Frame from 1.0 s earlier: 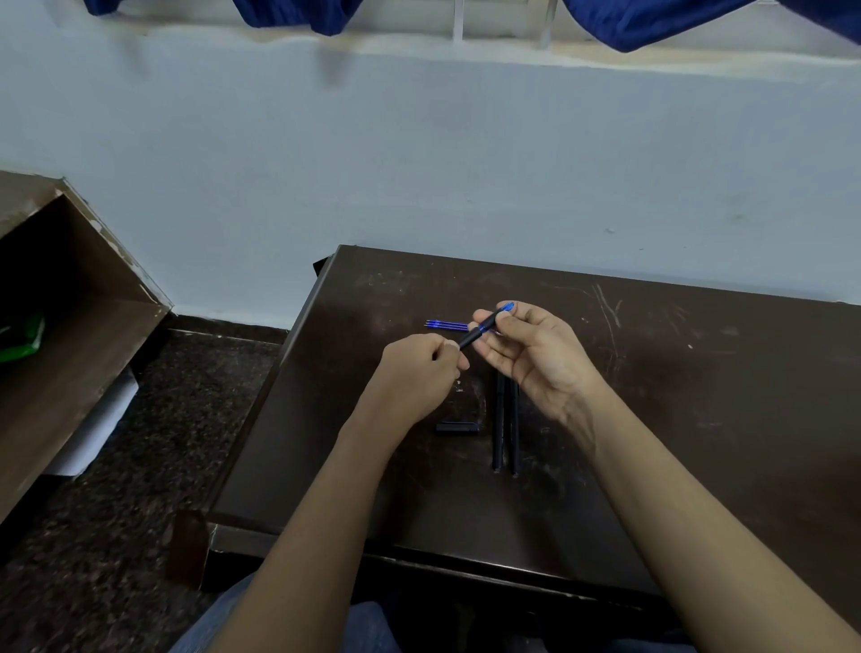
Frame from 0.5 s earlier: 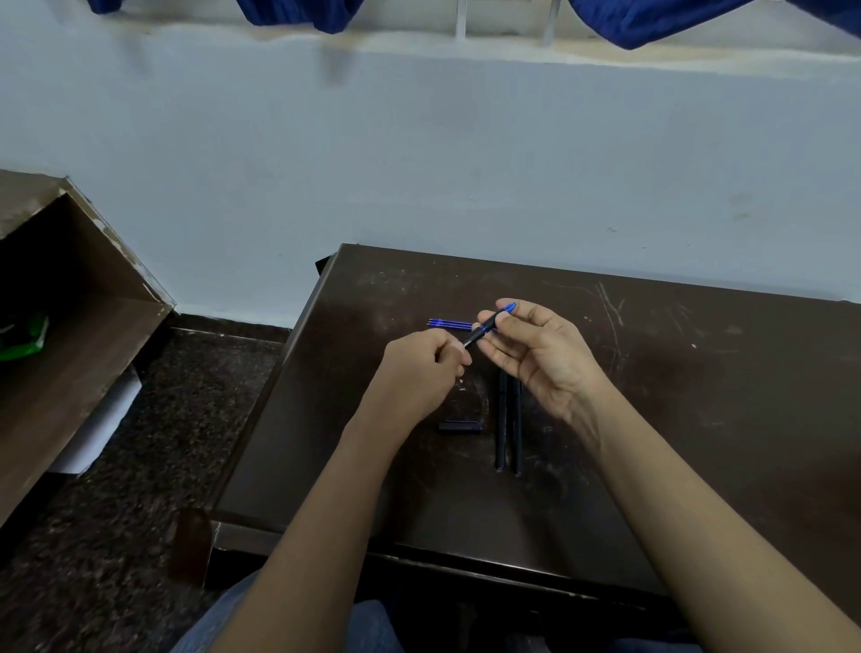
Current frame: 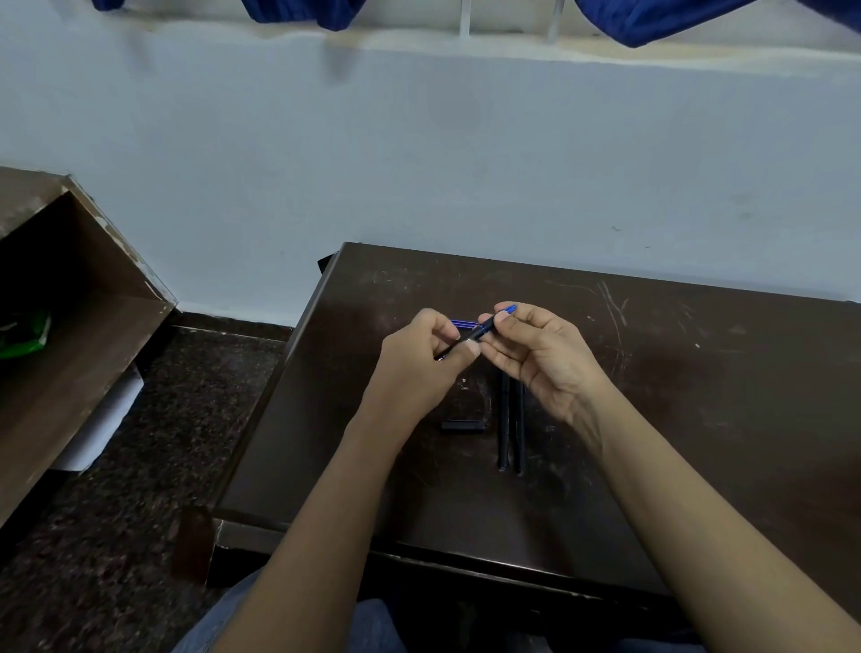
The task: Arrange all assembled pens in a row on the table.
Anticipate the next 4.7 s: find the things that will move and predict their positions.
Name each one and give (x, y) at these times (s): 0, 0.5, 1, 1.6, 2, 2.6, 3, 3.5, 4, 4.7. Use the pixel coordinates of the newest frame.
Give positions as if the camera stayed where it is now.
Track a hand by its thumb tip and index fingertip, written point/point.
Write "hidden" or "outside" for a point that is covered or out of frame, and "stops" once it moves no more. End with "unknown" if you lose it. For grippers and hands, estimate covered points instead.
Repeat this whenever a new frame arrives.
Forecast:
dark pen with blue tip: (465, 342) (469, 343) (464, 344) (469, 337) (476, 337) (458, 334) (446, 343) (446, 342) (465, 349) (480, 370)
dark pen cap: (464, 425) (464, 425) (464, 425) (464, 425) (464, 425) (464, 425) (456, 428) (517, 323) (507, 340) hidden
left hand: (466, 332)/(458, 335) (458, 328)/(468, 355) (471, 334)/(458, 342) (458, 337)/(476, 360) (468, 333)/(485, 362) (447, 331)/(448, 342) (435, 339)/(436, 333) (434, 336)/(439, 325) (446, 342)/(457, 348) (456, 376)/(456, 381)
right hand: (492, 319)/(491, 309) (489, 319)/(489, 313) (487, 320)/(487, 315) (484, 327)/(466, 307) (488, 316)/(470, 296) (468, 318)/(465, 318) (462, 426)/(457, 407) (520, 332)/(517, 320) (497, 344)/(480, 336) (534, 390)/(549, 357)

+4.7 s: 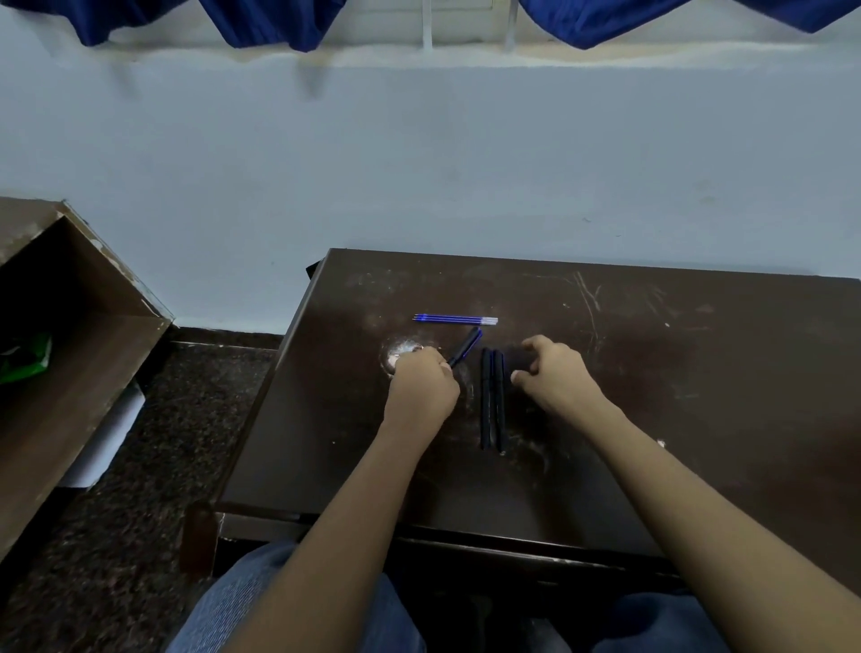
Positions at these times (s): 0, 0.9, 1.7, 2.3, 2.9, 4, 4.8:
dark pen with blue tip: (457, 358) (477, 377) (464, 375) (419, 372) (414, 372) (411, 385) (411, 385)
dark capped pen: (484, 399) (487, 383) (473, 381) (427, 378) (423, 379) hidden (420, 389)
dark capped pen: (500, 401) (498, 383) (483, 381) (435, 378) (431, 379) hidden (432, 391)
bunch of blue pen refills: (455, 319) (455, 319) (455, 319) (455, 319) (455, 319) (452, 320) (514, 382)
left hand: (435, 365)/(436, 370) (478, 380)/(468, 369) (462, 381)/(453, 361) (413, 375)/(411, 365) (411, 376)/(405, 360) (454, 355)/(448, 340) (502, 392)/(506, 374)
right hand: (511, 374)/(525, 343) (493, 400)/(504, 350) (479, 396)/(492, 348) (428, 389)/(449, 345) (426, 389)/(442, 341) (482, 322)/(470, 319) (529, 398)/(522, 392)

